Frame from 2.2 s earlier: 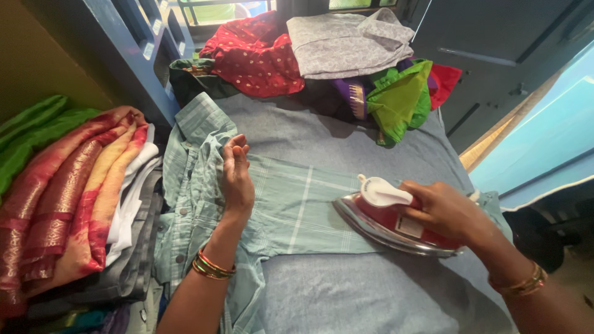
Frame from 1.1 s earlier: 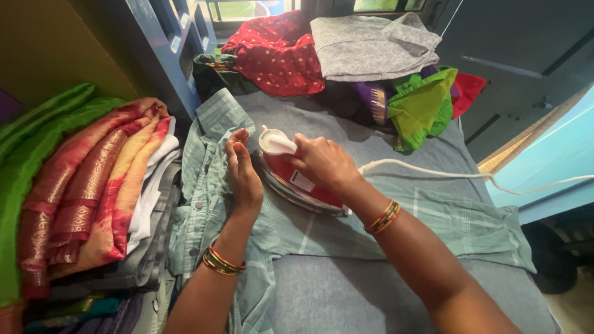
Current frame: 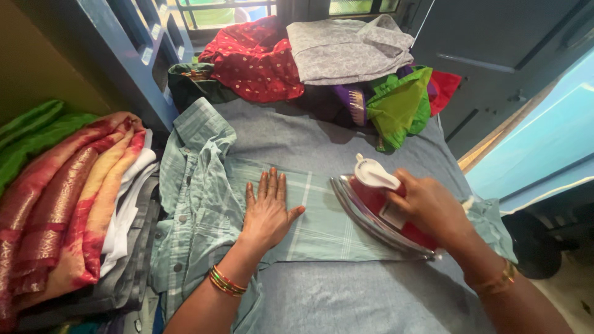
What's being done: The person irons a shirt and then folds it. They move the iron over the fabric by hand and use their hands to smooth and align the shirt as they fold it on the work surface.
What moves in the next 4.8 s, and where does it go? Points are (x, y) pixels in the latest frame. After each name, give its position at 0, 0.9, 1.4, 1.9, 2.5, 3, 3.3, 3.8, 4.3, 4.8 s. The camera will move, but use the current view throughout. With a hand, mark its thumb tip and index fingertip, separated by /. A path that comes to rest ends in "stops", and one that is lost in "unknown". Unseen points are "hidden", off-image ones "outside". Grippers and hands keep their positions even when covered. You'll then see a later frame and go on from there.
red and white electric iron: (382, 212) (370, 160) (368, 154) (380, 151) stops
left hand: (303, 206)/(280, 172) (303, 205)/(280, 172) (304, 206)/(288, 171) (320, 189)/(320, 171) (326, 171)/(320, 169) (224, 181)/(219, 173) (254, 181)/(246, 168) (315, 202)/(315, 187) (314, 198)/(313, 194) (316, 199)/(315, 195)
right hand: (388, 192)/(394, 183) (369, 147)/(377, 135) (369, 138)/(380, 125) (369, 270)/(360, 253) (385, 263)/(374, 247) (297, 267)/(284, 256) (327, 253)/(321, 236) (412, 195)/(415, 190) (415, 193)/(410, 172) (409, 195)/(404, 181)

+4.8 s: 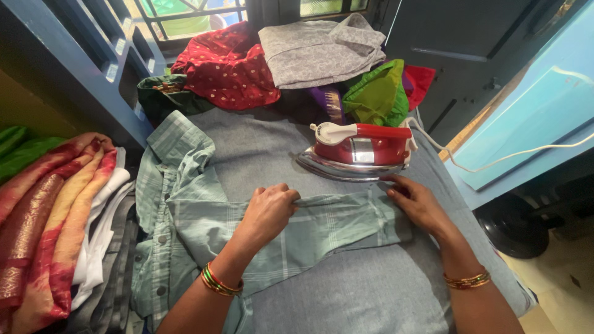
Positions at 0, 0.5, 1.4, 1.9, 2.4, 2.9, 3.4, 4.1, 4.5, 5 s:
left hand: (297, 207)/(296, 203) (297, 206)/(297, 204) (314, 211)/(311, 192) (307, 242)/(308, 240) (323, 240)/(319, 190) (300, 264)/(292, 187) (277, 200)/(277, 194) (327, 250)/(326, 252) (330, 247)/(335, 246) (340, 246)/(325, 198)
right hand: (390, 194)/(384, 180) (392, 199)/(391, 180) (396, 183)/(403, 172) (396, 238)/(389, 224) (381, 211)/(384, 187) (364, 233)/(372, 190) (376, 251)/(377, 191) (396, 193)/(400, 178) (385, 193)/(388, 188) (395, 194)/(400, 185)

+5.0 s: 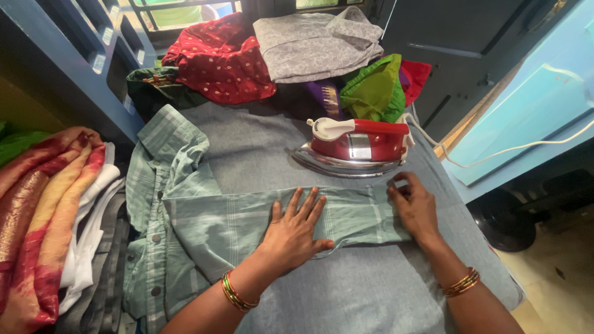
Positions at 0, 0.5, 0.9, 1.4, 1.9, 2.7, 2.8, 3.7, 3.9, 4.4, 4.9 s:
red and white electric iron: (354, 148) (354, 148) (354, 148) (354, 148) (348, 150) (389, 190) (380, 205) (341, 198) (351, 205) (397, 218) (374, 211)
left hand: (337, 243)/(322, 195) (317, 254)/(303, 188) (314, 256)/(301, 189) (313, 256)/(300, 189) (310, 255)/(290, 187) (302, 258)/(288, 187) (302, 259)/(289, 187) (301, 258)/(280, 186) stops
right hand: (391, 190)/(396, 181) (401, 184)/(400, 172) (376, 206)/(368, 189) (402, 177)/(407, 161) (361, 131)/(364, 127) (409, 160)/(417, 157) (395, 177)/(405, 173) (335, 185)/(340, 166) (348, 194)/(352, 177) (395, 208)/(392, 193) (370, 198)/(374, 181)

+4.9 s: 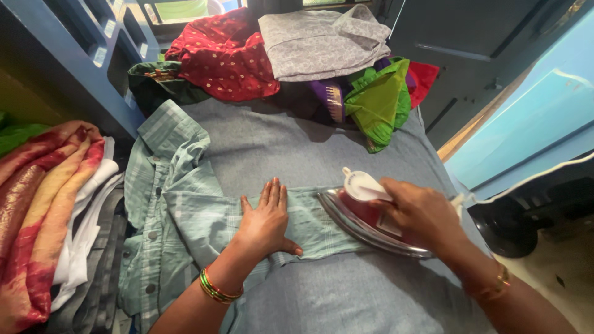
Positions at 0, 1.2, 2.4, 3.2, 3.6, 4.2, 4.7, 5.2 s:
red and white electric iron: (379, 216) (381, 241) (324, 218) (363, 207) (385, 224) (392, 185) (386, 159) (382, 151)
left hand: (297, 260)/(280, 185) (280, 259)/(268, 183) (250, 210)/(239, 168) (303, 258)/(283, 195) (301, 260)/(280, 194) (302, 261)/(281, 194) (315, 257)/(321, 209) (318, 254)/(324, 240)
right hand: (374, 203)/(379, 185) (379, 235)/(373, 214) (315, 201)/(330, 191) (358, 193)/(371, 178) (385, 212)/(394, 191) (388, 157)/(405, 152) (379, 141)/(393, 130) (373, 163)/(376, 133)

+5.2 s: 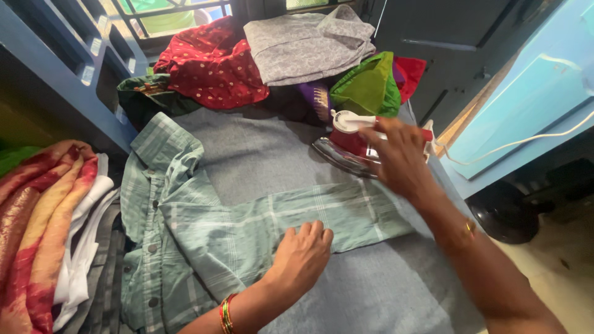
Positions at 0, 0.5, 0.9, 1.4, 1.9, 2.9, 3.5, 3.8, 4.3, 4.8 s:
red and white electric iron: (371, 148) (376, 149) (376, 149) (376, 149) (376, 149) (376, 149) (372, 159) (373, 161) (361, 175) (350, 197)
left hand: (314, 255)/(320, 241) (302, 253)/(301, 246) (269, 261)/(276, 254) (257, 201)/(257, 194) (306, 219)/(311, 194) (312, 186)/(303, 169) (303, 189)/(293, 161) (298, 184)/(290, 159) (294, 181)/(286, 160) (294, 175)/(288, 151)
right hand: (363, 161)/(364, 131) (410, 229)/(394, 216) (410, 233)/(406, 218) (362, 199)/(364, 182) (356, 248)/(348, 235) (386, 165)/(382, 142) (371, 142)/(389, 137) (372, 141)/(386, 136) (361, 153)/(376, 155) (349, 180)/(364, 171)

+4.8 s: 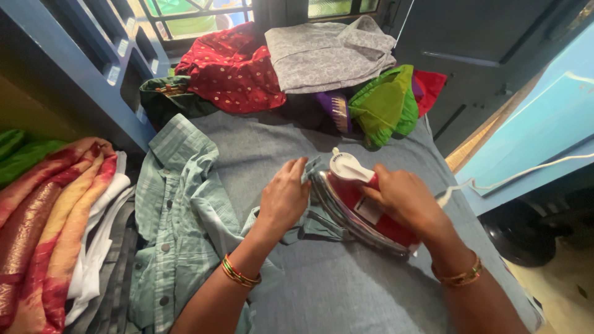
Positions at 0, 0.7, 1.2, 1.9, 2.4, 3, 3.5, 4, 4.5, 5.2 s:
red and white electric iron: (363, 206) (363, 180) (365, 188) (400, 222) (373, 208) (372, 210) (393, 224) (360, 202) (391, 223) (388, 219)
left hand: (308, 181)/(303, 157) (347, 234)/(341, 216) (352, 243)/(358, 234) (303, 175)/(305, 170) (302, 173)/(302, 167) (287, 169)/(287, 165) (289, 167)/(288, 163) (286, 165)/(284, 161) (324, 190)/(352, 160) (326, 193)/(348, 165)
right hand: (364, 188)/(379, 180) (355, 167)/(370, 155) (363, 177)/(370, 164) (406, 212)/(411, 201) (370, 186)/(384, 180) (368, 191)/(383, 184) (394, 210)/(405, 200) (358, 183)/(374, 178) (395, 212)/(401, 198) (391, 206)/(400, 197)

